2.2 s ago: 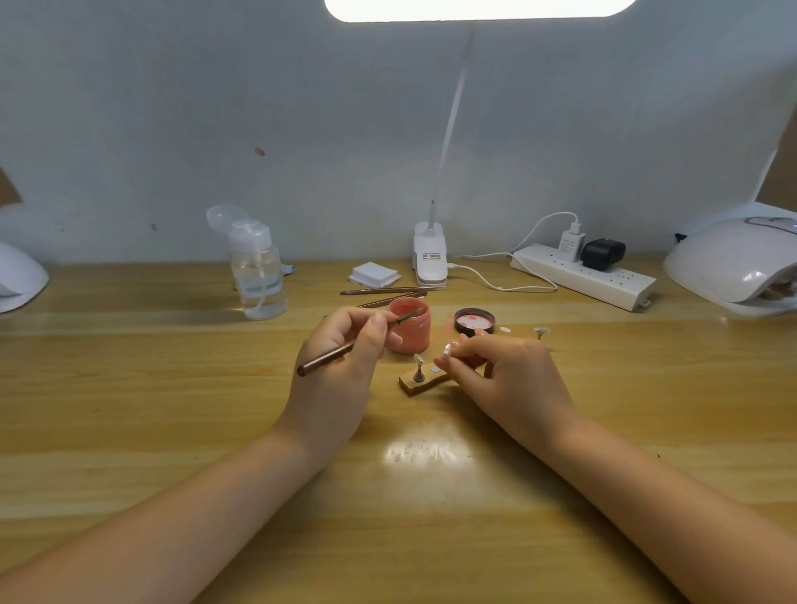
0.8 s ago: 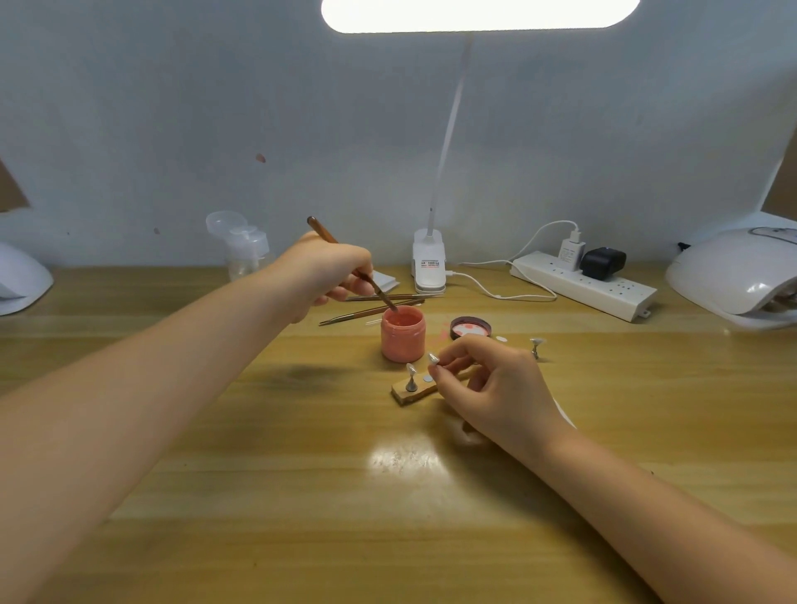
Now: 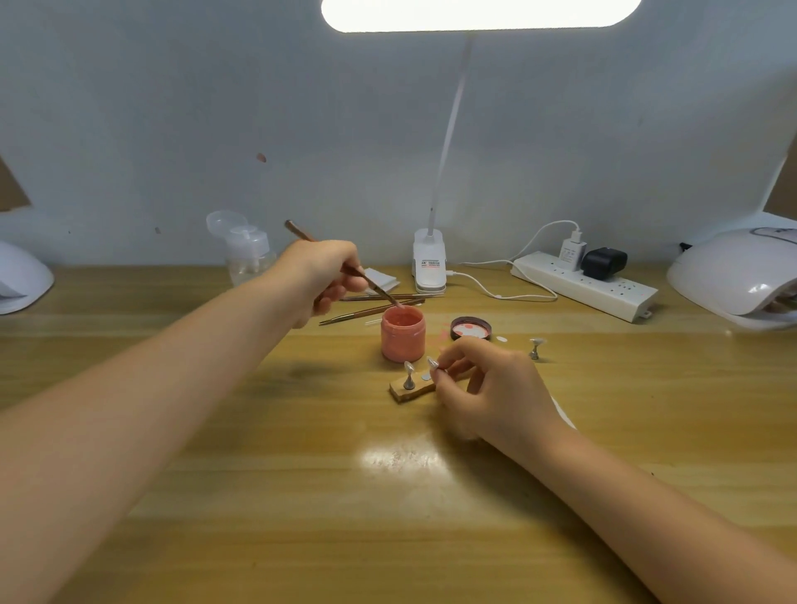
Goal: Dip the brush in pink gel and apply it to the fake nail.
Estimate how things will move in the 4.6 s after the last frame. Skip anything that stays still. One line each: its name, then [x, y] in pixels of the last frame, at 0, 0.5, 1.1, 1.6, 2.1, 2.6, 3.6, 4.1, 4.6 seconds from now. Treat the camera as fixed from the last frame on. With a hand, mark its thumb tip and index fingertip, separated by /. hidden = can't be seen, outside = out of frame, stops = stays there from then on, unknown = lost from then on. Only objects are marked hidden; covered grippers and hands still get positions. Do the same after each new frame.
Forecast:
brown-handled nail brush: [345, 265] [340, 326] [355, 390] [366, 377] [360, 393] [372, 381] [372, 386] stops
fake nail on small metal stand: [433, 364] [437, 342] [440, 340] [441, 338] [446, 335] stops
left hand: [355, 269]/[361, 276] [355, 305]/[382, 310] [383, 355]/[405, 356] [396, 348]/[409, 343] [389, 360]/[413, 358] [404, 355]/[421, 347] [399, 360]/[418, 352] [395, 352]/[414, 344] [396, 361]/[419, 352]
right hand: [435, 373]/[436, 370] [437, 354]/[434, 346] [440, 351]/[439, 344] [441, 350]/[442, 342] stops

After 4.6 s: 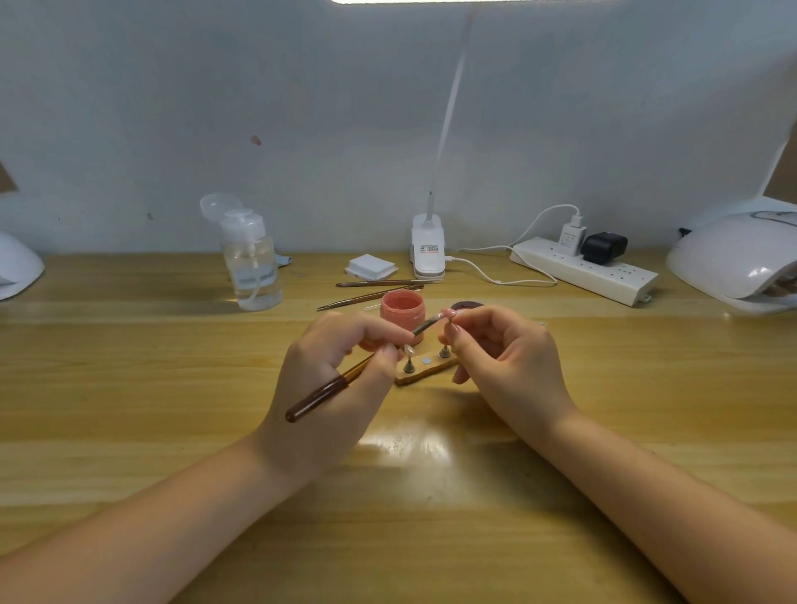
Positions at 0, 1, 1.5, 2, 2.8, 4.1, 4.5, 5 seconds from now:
brown-handled nail brush: [366, 365] [360, 354] [370, 358] [354, 363] [360, 367] [387, 258] [357, 249] [329, 276]
left hand: [397, 341]/[420, 332] [387, 324]/[406, 323] [399, 329]/[417, 326] [383, 328]/[406, 333] [392, 334]/[411, 339] [396, 258]/[391, 272] [369, 250]/[382, 260] [338, 274]/[353, 280]

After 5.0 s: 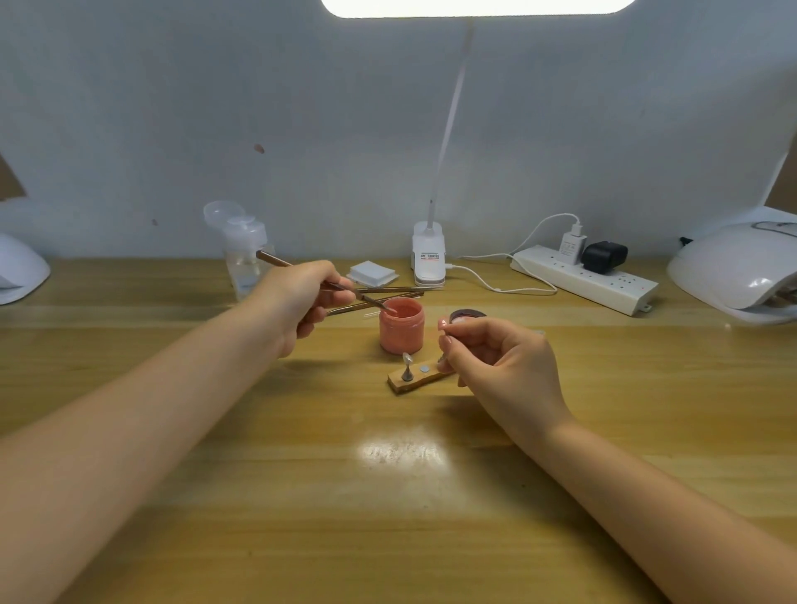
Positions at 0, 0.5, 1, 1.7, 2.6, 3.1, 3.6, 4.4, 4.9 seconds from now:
brown-handled nail brush: [329, 284] [356, 333] [366, 378] [362, 380] [353, 372] [359, 361] [350, 360] [329, 344] [331, 345]
fake nail on small metal stand: [443, 326] [443, 325] [441, 331] [442, 329] [443, 328] [441, 329] [441, 328] [430, 337] [417, 354]
left hand: [338, 282]/[353, 287] [379, 308]/[404, 307] [399, 350]/[417, 346] [393, 346]/[413, 347] [383, 342]/[403, 349] [382, 338]/[405, 339] [373, 334]/[399, 336] [338, 324]/[360, 322] [342, 325]/[365, 325]
right hand: [442, 344]/[442, 330] [443, 342]/[441, 326] [444, 345]/[442, 327] [444, 342]/[441, 326] [444, 343]/[441, 329] [444, 344]/[442, 329] [443, 344]/[440, 328] [431, 349]/[429, 343] [419, 360]/[420, 360]

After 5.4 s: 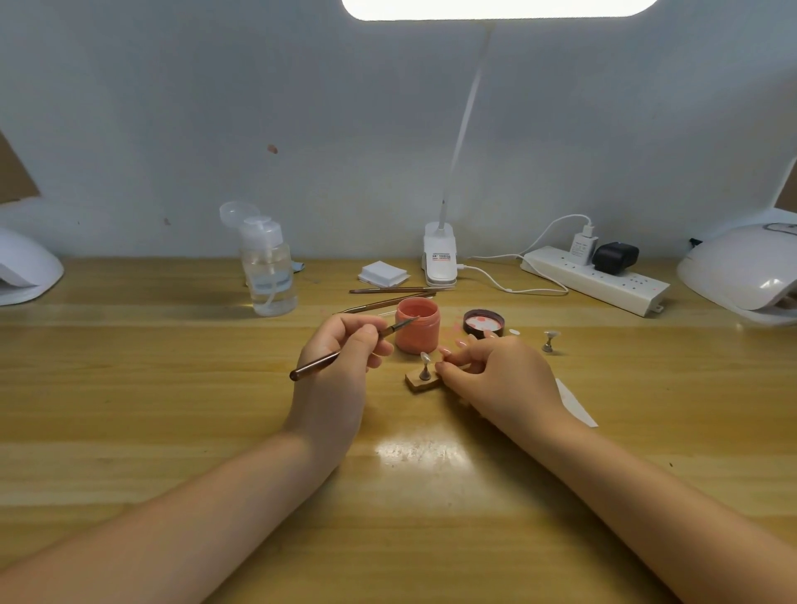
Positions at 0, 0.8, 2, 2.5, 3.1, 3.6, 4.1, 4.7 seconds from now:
brown-handled nail brush: [355, 346] [364, 344] [404, 268] [357, 264] [320, 287] [368, 344] [393, 377] [398, 371]
fake nail on small metal stand: [425, 366] [424, 365] [457, 359] [458, 353] [460, 349] [467, 336] stops
left hand: [367, 327]/[388, 327] [380, 330]/[394, 321] [411, 271]/[408, 282] [364, 265]/[381, 275] [329, 286]/[345, 287] [385, 320]/[408, 324] [417, 349]/[439, 348] [427, 348]/[443, 341]
right hand: [439, 358]/[438, 355] [420, 365]/[418, 363] [454, 366]/[449, 362] [455, 365]/[451, 361] [455, 360]/[452, 355] [466, 347]/[461, 335] stops

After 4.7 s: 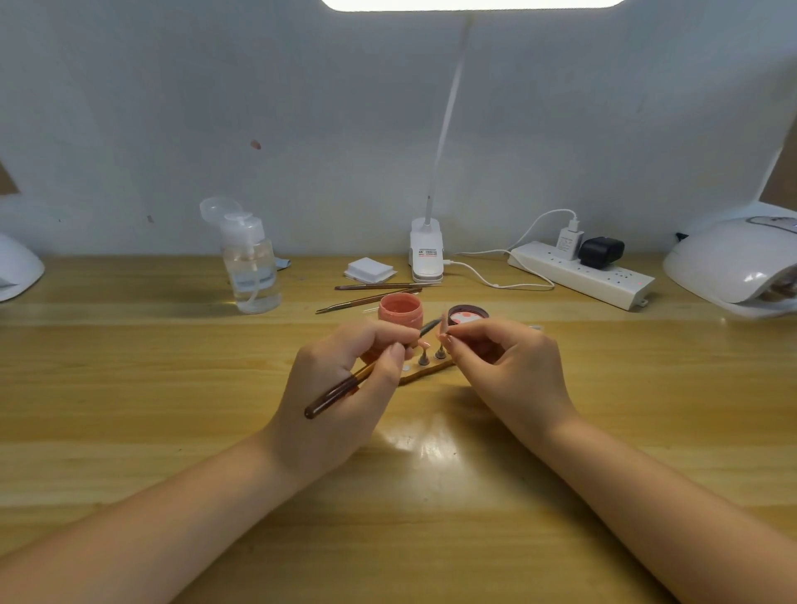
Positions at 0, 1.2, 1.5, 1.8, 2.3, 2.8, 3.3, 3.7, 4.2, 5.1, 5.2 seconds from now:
brown-handled nail brush: [374, 366] [361, 365] [359, 368] [357, 370] [368, 370] [367, 356] [364, 362] [359, 369] [369, 354] [369, 356] [371, 363]
left hand: [402, 342]/[420, 335] [384, 337]/[412, 336] [385, 342]/[410, 341] [382, 341]/[408, 347] [392, 343]/[418, 345] [395, 332]/[414, 330] [386, 335]/[410, 340] [387, 343]/[411, 346] [392, 335]/[415, 331] [392, 335]/[412, 331] [392, 343]/[418, 339]

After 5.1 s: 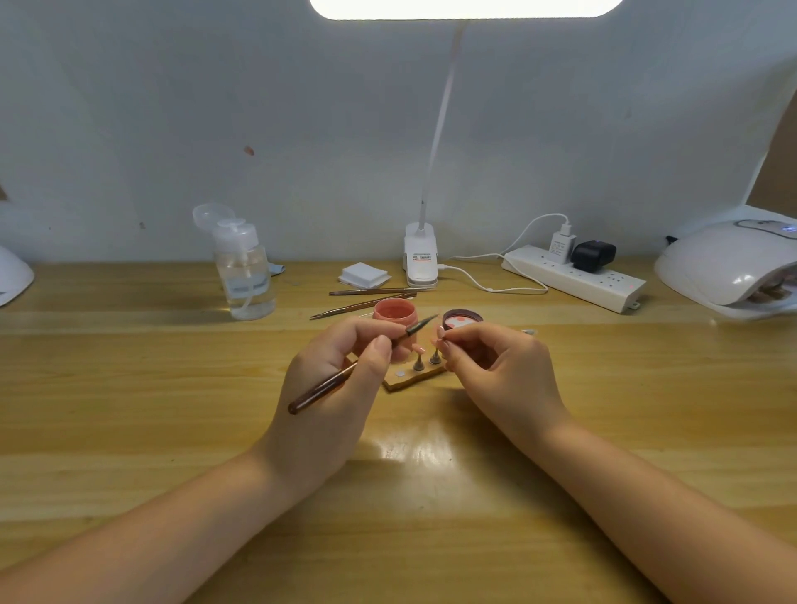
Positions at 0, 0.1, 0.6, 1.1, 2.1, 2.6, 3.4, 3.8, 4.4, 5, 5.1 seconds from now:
left hand: [387, 342]/[407, 337] [387, 349]/[412, 345] [378, 343]/[408, 346] [395, 349]/[416, 341] [380, 334]/[404, 337] [383, 345]/[408, 346] [393, 348]/[413, 341] [384, 340]/[408, 342] [394, 352]/[416, 346] [399, 356]/[421, 345] [393, 359]/[416, 355]

